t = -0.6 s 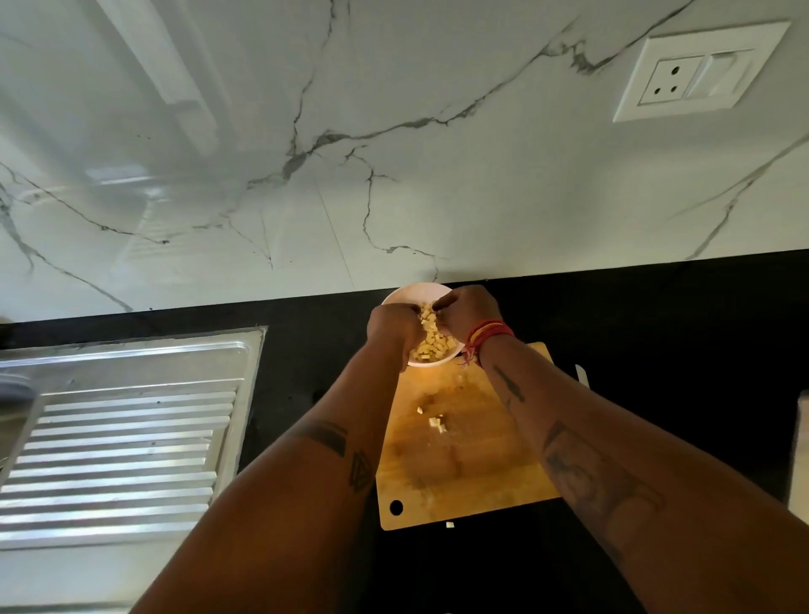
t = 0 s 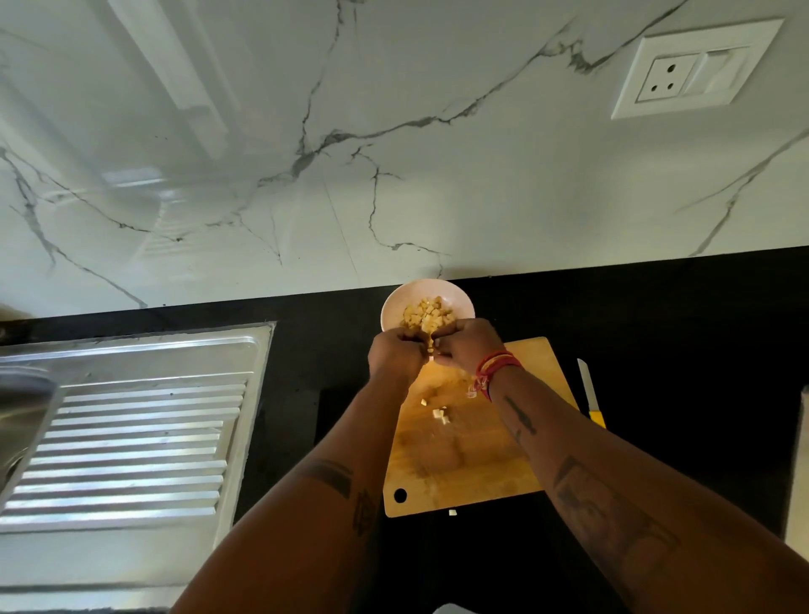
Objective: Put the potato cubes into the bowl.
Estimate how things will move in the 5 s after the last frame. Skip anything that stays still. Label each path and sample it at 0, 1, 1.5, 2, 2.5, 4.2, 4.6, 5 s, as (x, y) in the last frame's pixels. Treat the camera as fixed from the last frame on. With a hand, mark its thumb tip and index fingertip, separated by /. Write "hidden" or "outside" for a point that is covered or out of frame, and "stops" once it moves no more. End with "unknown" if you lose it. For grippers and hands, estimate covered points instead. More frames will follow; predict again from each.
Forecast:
small bunch of potato cubes: (439, 413) (435, 419) (435, 360) (433, 318) hidden hidden hidden hidden
left hand: (420, 349)/(423, 339) (425, 419)/(433, 423) (428, 363)/(430, 361) (422, 326)/(425, 318) (421, 425)/(435, 419) (424, 374)/(434, 368) unknown
right hand: (431, 355)/(433, 345) (437, 413)/(435, 412) (442, 364)/(441, 357) (447, 326)/(440, 317) (453, 409)/(440, 404) (447, 349)/(441, 342) (447, 304)/(449, 314) (440, 305)/(442, 305)

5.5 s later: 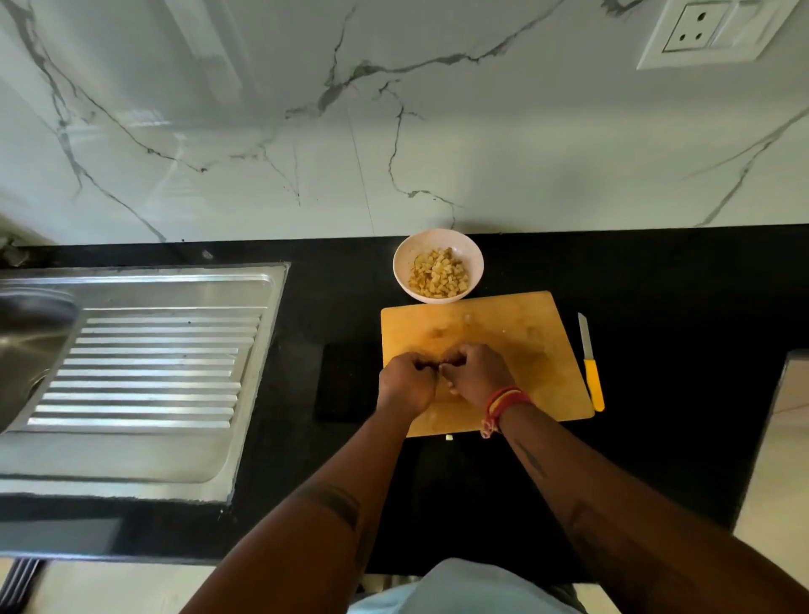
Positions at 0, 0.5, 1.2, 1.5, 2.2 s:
single pale potato cube: (449, 437) (448, 406) (446, 363) (445, 347) hidden
left hand: (427, 366)/(435, 366) (433, 416)/(446, 417) (427, 402)/(440, 400) (427, 331)/(439, 326) (425, 262)/(431, 257)
right hand: (440, 370)/(441, 369) (441, 438)/(442, 430) (441, 409)/(449, 411) (449, 335)/(448, 334) (456, 250)/(456, 250)

